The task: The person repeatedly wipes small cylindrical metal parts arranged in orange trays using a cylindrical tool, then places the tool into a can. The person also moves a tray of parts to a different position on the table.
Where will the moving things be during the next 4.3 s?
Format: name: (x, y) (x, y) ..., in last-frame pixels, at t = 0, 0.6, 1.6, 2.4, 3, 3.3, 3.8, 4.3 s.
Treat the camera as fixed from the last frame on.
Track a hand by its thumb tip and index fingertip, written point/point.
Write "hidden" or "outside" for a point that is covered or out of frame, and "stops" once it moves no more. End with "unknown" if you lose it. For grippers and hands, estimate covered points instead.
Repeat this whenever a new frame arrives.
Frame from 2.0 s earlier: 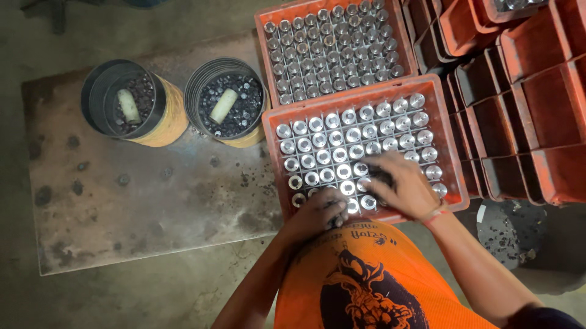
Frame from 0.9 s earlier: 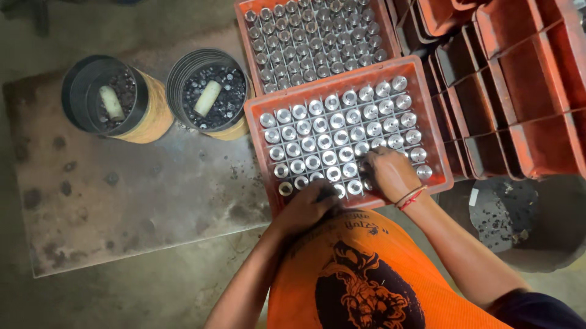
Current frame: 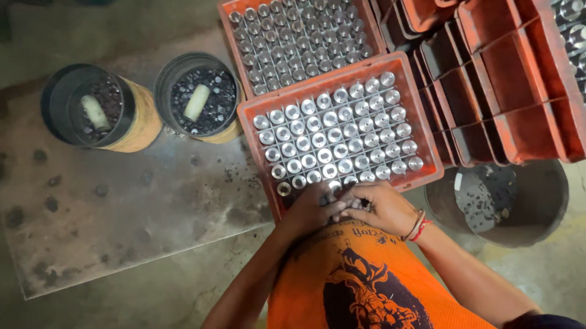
handful of small dark metal inserts: (335, 207) (329, 204) (324, 199) (315, 204) (309, 183) (318, 175) (312, 190) (320, 195)
left hand: (342, 205)/(332, 207) (331, 198)/(340, 201) (326, 188)/(328, 173) (317, 207)/(323, 205) (313, 191)/(312, 182) (322, 183)/(312, 175) (319, 179)/(324, 174) (324, 190)/(334, 190)
right hand: (344, 214)/(344, 205) (360, 182)/(368, 176) (341, 192)/(338, 181) (385, 177)/(381, 167) (386, 173)/(384, 165) (333, 178)/(328, 173) (360, 158)/(363, 150) (374, 161)/(377, 155)

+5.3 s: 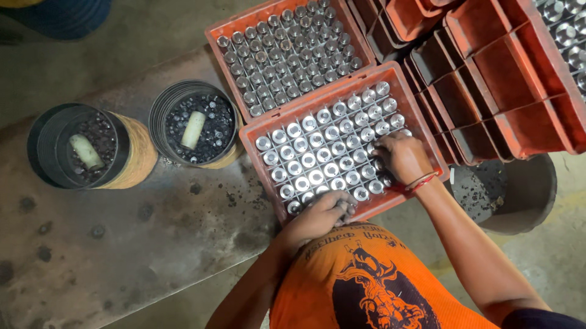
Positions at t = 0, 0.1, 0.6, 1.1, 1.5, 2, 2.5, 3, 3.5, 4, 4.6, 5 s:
handful of small dark metal inserts: (342, 210) (341, 209) (337, 208) (337, 204) (327, 204) (331, 205) (329, 197) (324, 201) (329, 200) (321, 202) (322, 204) (324, 197)
left hand: (344, 205)/(352, 207) (345, 202)/(351, 205) (345, 198)/(346, 200) (340, 192)/(343, 206) (326, 186)/(338, 193) (337, 193)/(346, 193) (332, 193)/(326, 181) (330, 189)/(330, 187) (333, 194)/(336, 185) (325, 191)/(323, 159) (327, 197)/(333, 176) (324, 185)/(327, 176)
right hand: (376, 150)/(378, 143) (383, 152)/(377, 144) (372, 148)/(379, 144) (345, 200)/(337, 182) (354, 163)/(354, 156) (368, 133)/(367, 130) (334, 198)/(329, 188) (337, 149)/(341, 145) (358, 112)/(356, 105) (326, 195)/(321, 189) (357, 105)/(356, 96) (359, 94)/(359, 96)

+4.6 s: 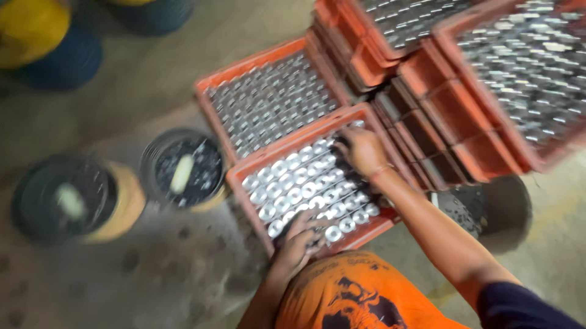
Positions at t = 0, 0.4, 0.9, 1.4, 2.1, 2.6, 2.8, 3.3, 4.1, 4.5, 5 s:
handful of small dark metal inserts: (311, 240) (313, 233) (307, 233) (315, 232) (320, 227) (323, 244) (317, 250) (315, 240) (318, 241) (317, 242) (308, 238)
left hand: (315, 233)/(320, 211) (312, 221)/(314, 212) (307, 218)/(311, 220) (314, 216)/(319, 214) (317, 217)/(310, 195) (327, 249)/(334, 241) (321, 252)/(327, 249) (313, 231)/(319, 225) (318, 230)/(323, 232) (315, 232)/(320, 232) (315, 228)/(311, 215)
right hand: (336, 145)/(334, 137) (337, 135)/(337, 137) (333, 140)/(340, 135) (335, 136)/(339, 131) (330, 219)/(323, 213) (352, 138)/(346, 127) (348, 132)/(347, 123) (329, 217)/(324, 205) (356, 148)/(360, 139) (357, 148)/(359, 142) (337, 200)/(333, 185)

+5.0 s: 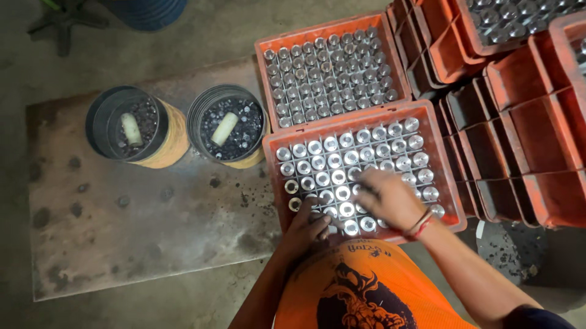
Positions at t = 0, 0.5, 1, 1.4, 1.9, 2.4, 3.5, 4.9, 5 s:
handful of small dark metal inserts: (317, 227) (320, 228) (319, 229) (320, 228) (321, 231) (317, 227) (331, 228) hidden hidden
left hand: (327, 218)/(327, 205) (325, 216)/(330, 212) (327, 219)/(329, 208) (326, 217)/(322, 196) (324, 223)/(332, 211) (316, 213)/(320, 201) (342, 226)/(340, 219) (290, 182)/(289, 175) (261, 160)/(257, 155)
right hand: (356, 198)/(357, 182) (385, 151)/(381, 144) (417, 118)/(415, 116) (340, 227)/(329, 209) (376, 185)/(371, 173) (421, 153)/(422, 145) (386, 177)/(390, 174) (428, 162)/(428, 159) (429, 161)/(424, 155)

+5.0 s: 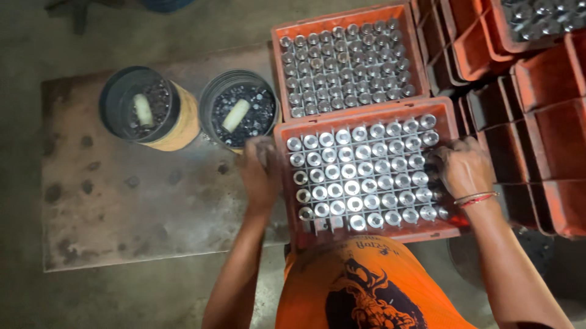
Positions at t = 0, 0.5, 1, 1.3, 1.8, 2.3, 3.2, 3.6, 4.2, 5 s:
handful of small dark metal inserts: hidden hidden hidden (244, 125) (225, 121) (343, 229) (334, 227) (336, 233) (337, 234) (338, 229)
left hand: (271, 147)/(267, 143) (275, 126)/(259, 122) (254, 117)/(253, 109) (251, 118)/(247, 114) (232, 105)/(222, 102) (354, 217)/(357, 215) (342, 216)/(344, 227) (348, 224)/(338, 239) (345, 223)/(344, 239) (345, 229)/(347, 232)
right hand: (443, 160)/(438, 153) (433, 159)/(444, 145) (436, 168)/(450, 158) (428, 173)/(440, 163) (448, 203)/(455, 194) (344, 238)/(351, 215) (412, 190)/(414, 180) (410, 188)/(415, 179) (351, 225)/(350, 216) (426, 180)/(431, 177)

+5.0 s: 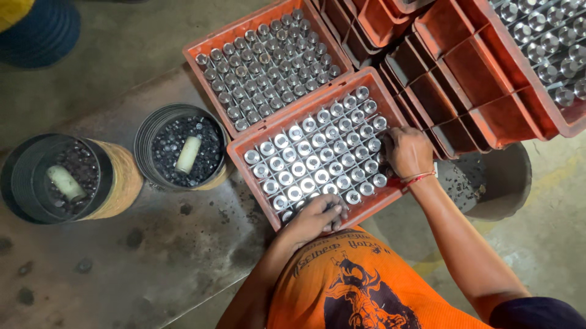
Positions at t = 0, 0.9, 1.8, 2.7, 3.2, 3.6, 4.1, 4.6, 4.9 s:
left hand: (338, 208)/(341, 211) (332, 190)/(342, 201) (332, 191)/(335, 213) (338, 210)/(346, 211) (342, 204)/(347, 187) (345, 210)/(343, 179) (338, 203)/(343, 204) (339, 195)/(340, 218) (338, 203)/(336, 222)
right hand: (387, 138)/(390, 134) (335, 206)/(335, 195) (378, 159)/(388, 148) (408, 156)/(404, 148) (406, 154)/(402, 147) (345, 218)/(343, 208) (397, 176)/(398, 171) (362, 203)/(362, 182) (341, 216)/(338, 202)

